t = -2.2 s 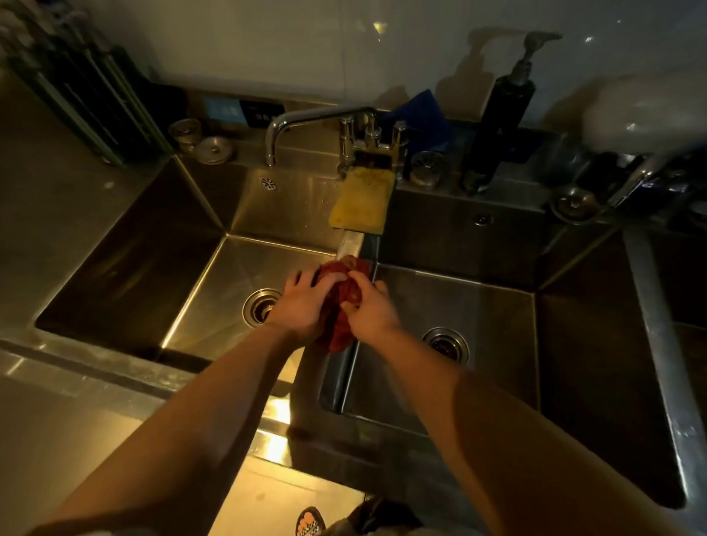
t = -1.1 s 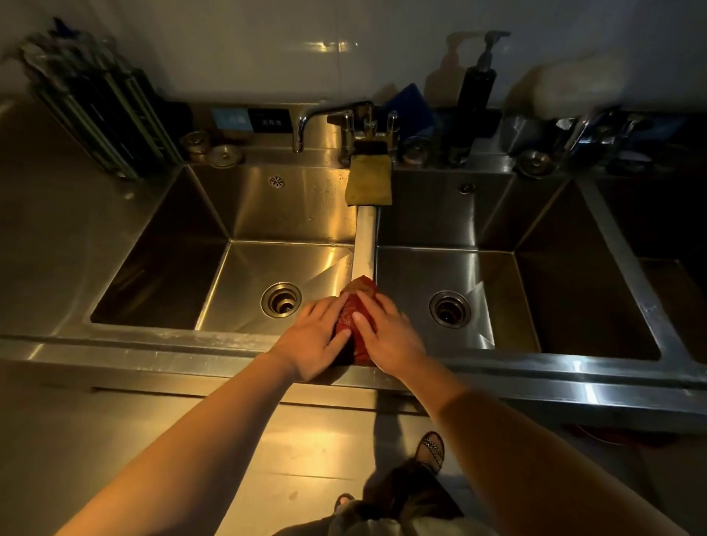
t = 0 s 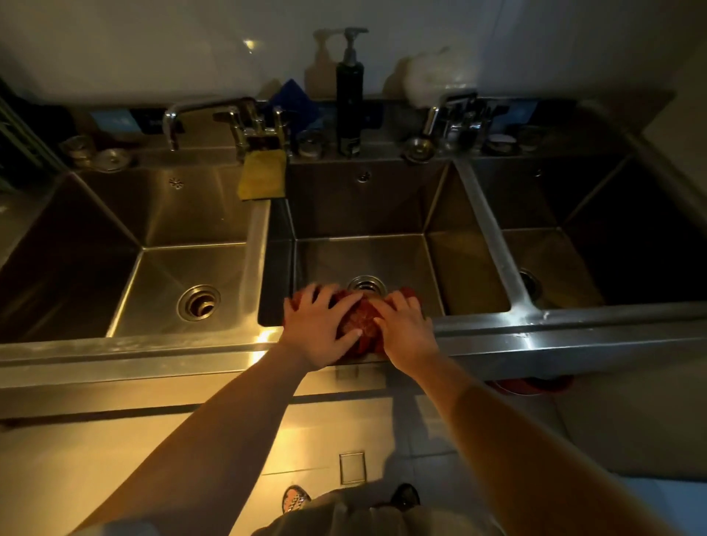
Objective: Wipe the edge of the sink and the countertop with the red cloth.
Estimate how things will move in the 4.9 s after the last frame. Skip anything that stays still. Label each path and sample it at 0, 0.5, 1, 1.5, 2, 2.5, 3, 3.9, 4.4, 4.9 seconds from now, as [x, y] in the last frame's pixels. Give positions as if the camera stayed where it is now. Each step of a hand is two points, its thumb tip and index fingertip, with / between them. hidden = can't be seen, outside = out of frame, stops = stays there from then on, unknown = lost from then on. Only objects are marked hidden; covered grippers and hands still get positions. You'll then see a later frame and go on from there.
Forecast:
red cloth: [356, 323] [455, 323] [469, 321] [508, 316] [496, 296] [484, 265] [474, 234] [470, 208] [466, 203] [461, 188]
left hand: [361, 327]/[360, 290] [478, 335]/[466, 294] [482, 325]/[476, 300] [522, 311]/[514, 287] [498, 290]/[499, 263] [483, 250]/[483, 230] [470, 220]/[473, 200] [465, 198]/[468, 179] [458, 209]/[469, 178] [452, 186]/[465, 162]
right hand: [374, 319]/[368, 298] [483, 335]/[478, 305] [487, 310]/[487, 304] [524, 300]/[521, 294] [508, 273]/[504, 268] [492, 241]/[492, 235] [479, 210]/[480, 206] [469, 217]/[480, 189] [476, 200]/[478, 182] [472, 183]/[472, 166]

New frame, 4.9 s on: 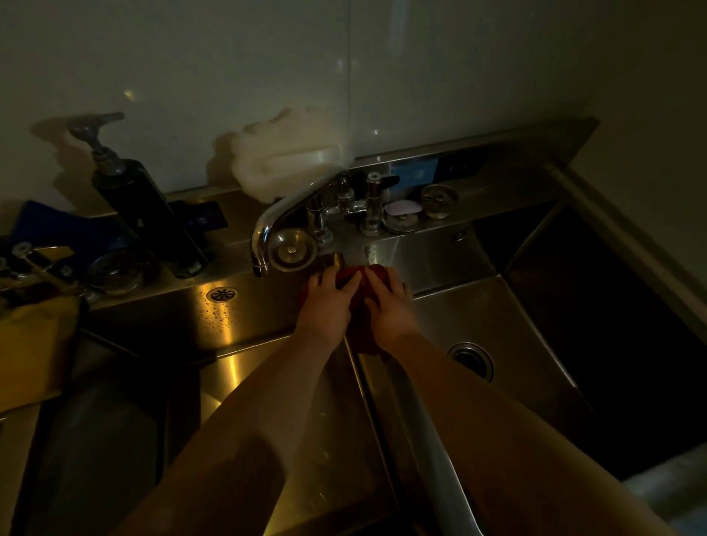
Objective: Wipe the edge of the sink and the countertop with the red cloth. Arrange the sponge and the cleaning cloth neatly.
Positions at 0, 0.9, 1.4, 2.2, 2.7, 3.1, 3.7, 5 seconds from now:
red cloth: [358, 304] [373, 391] [291, 429] outside outside outside outside outside
left hand: [344, 304]/[356, 264] [359, 440]/[367, 386] outside/[251, 500] outside outside outside outside outside
right hand: [370, 296]/[367, 266] [392, 428]/[384, 389] outside/[280, 494] outside outside outside outside outside

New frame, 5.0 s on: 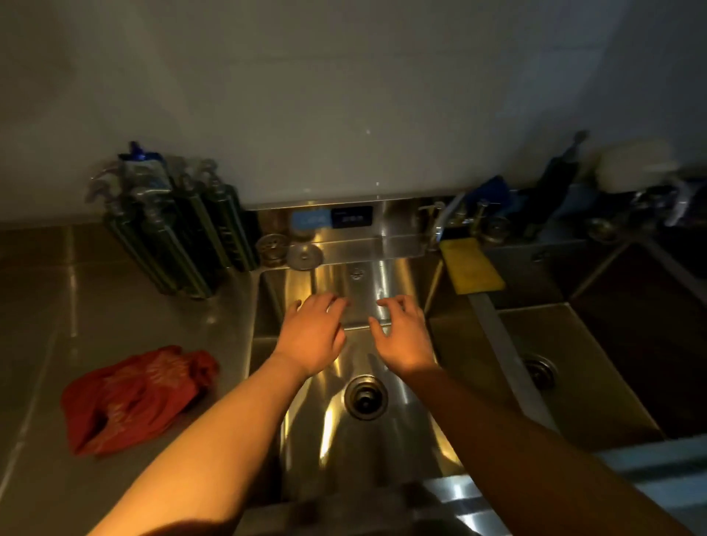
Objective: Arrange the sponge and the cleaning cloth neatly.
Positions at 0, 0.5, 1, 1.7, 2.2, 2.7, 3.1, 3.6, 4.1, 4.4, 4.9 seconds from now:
yellow sponge: [471, 265] [471, 265] [471, 265] [471, 265] [468, 260] [464, 263] [461, 261] [472, 265] [484, 288] [463, 317] [384, 358]
blue sponge cloth: [488, 196] [488, 196] [488, 196] [488, 196] [488, 196] [479, 193] [481, 196] [518, 194] [537, 248] [512, 282] [431, 326]
left hand: [344, 328]/[346, 299] [485, 324]/[489, 295] [481, 304]/[489, 278] [503, 275]/[500, 250] [496, 288]/[485, 257] [492, 290]/[485, 263] [490, 286]/[482, 266] [504, 292]/[500, 266] [519, 319]/[514, 288] [501, 353]/[496, 315] [427, 400]/[416, 353]
right hand: [372, 317]/[379, 301] [513, 319]/[513, 308] [508, 310]/[509, 300] [524, 248]/[523, 240] [509, 213]/[511, 199] [500, 196]/[503, 180] [507, 194]/[502, 187] [547, 206]/[543, 196] [569, 252]/[565, 241] [545, 285]/[540, 274] [464, 330]/[461, 318]

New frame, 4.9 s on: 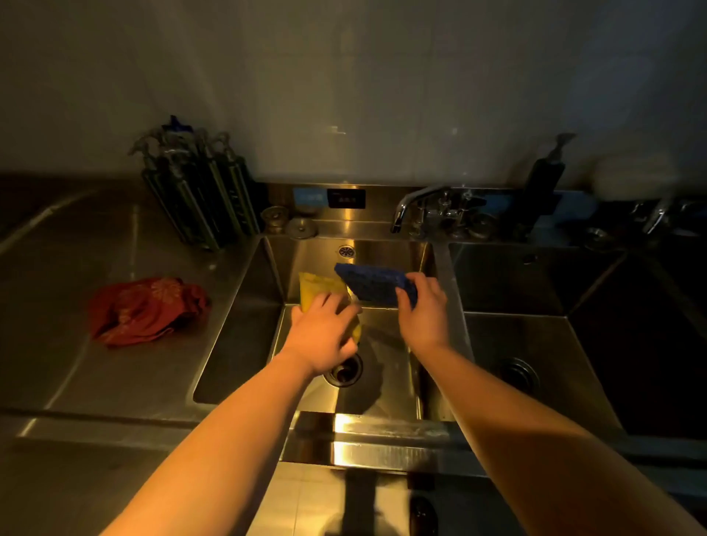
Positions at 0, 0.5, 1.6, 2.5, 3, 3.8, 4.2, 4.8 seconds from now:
yellow sponge: [328, 302] [269, 291] [238, 288] [244, 294] [203, 293] stops
blue sponge cloth: [376, 284] [314, 265] [289, 253] [282, 235] [248, 272] [248, 273] [242, 280] [224, 276]
left hand: [355, 340]/[357, 303] [290, 305]/[289, 277] [247, 267]/[234, 257] [212, 261]/[197, 226] [202, 270]/[204, 230] [216, 268]/[224, 236] [207, 278]/[221, 249] [220, 271]/[229, 241]
right hand: [399, 288]/[401, 279] [331, 258]/[333, 249] [294, 241]/[298, 237] [288, 221]/[292, 218] [249, 251]/[255, 253] [217, 272]/[240, 240] [221, 270]/[235, 245] [226, 275]/[242, 242]

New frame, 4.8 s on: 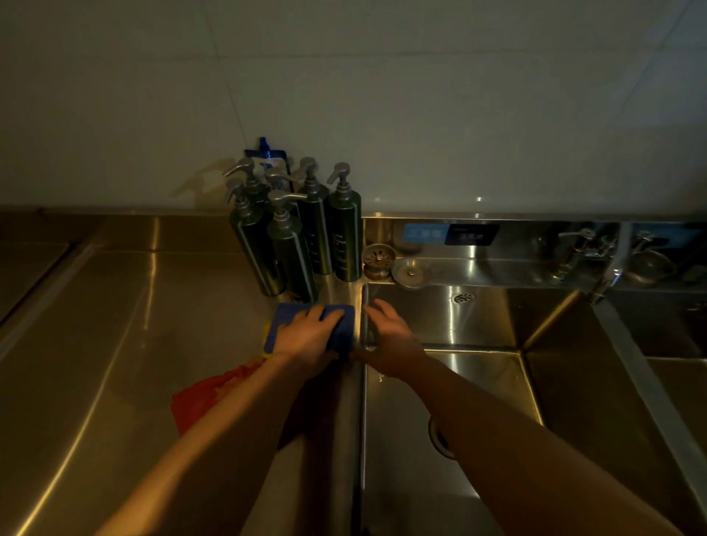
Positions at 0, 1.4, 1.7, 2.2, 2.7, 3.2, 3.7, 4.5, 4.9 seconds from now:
blue sponge cloth: [310, 329] [330, 333] stops
dark green pump bottle: hidden outside outside outside outside outside [706, 230] outside outside
left hand: [339, 350]/[342, 304] [638, 386]/[629, 349] [663, 373]/[654, 339] outside outside outside outside outside outside
right hand: [351, 357]/[361, 306] [683, 391]/[680, 383] outside outside outside outside outside outside outside

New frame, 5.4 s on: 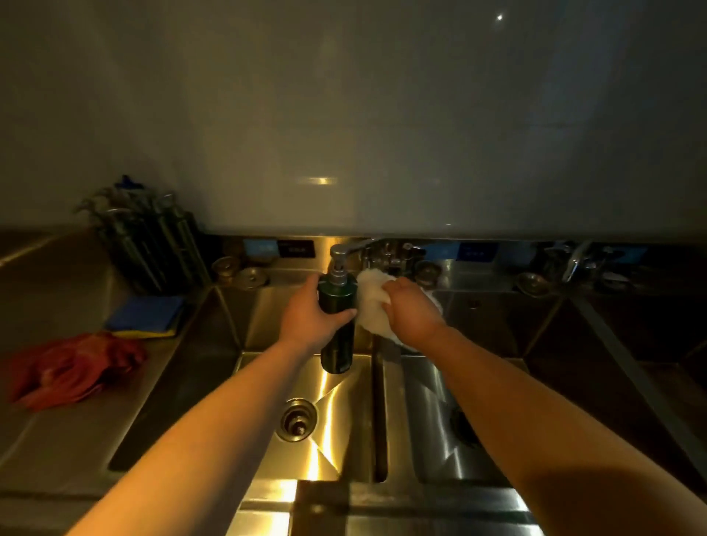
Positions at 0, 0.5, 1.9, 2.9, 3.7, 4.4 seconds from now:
dark green pump bottle: [337, 318] [236, 331] [168, 249] [162, 248] [152, 243] [152, 243]
fluffy white cleaning pad: [393, 309] [304, 323] [246, 290] [245, 291] [148, 294] [132, 292]
left hand: [357, 312]/[335, 277] [248, 325]/[222, 284] [176, 241]/[158, 223] [166, 243]/[141, 215] [123, 301]/[130, 278] [100, 283]/[104, 286]
right hand: [385, 302]/[384, 288] [289, 322]/[289, 303] [232, 283]/[236, 273] [232, 285]/[236, 280] [127, 284]/[133, 274] [119, 280]/[126, 267]

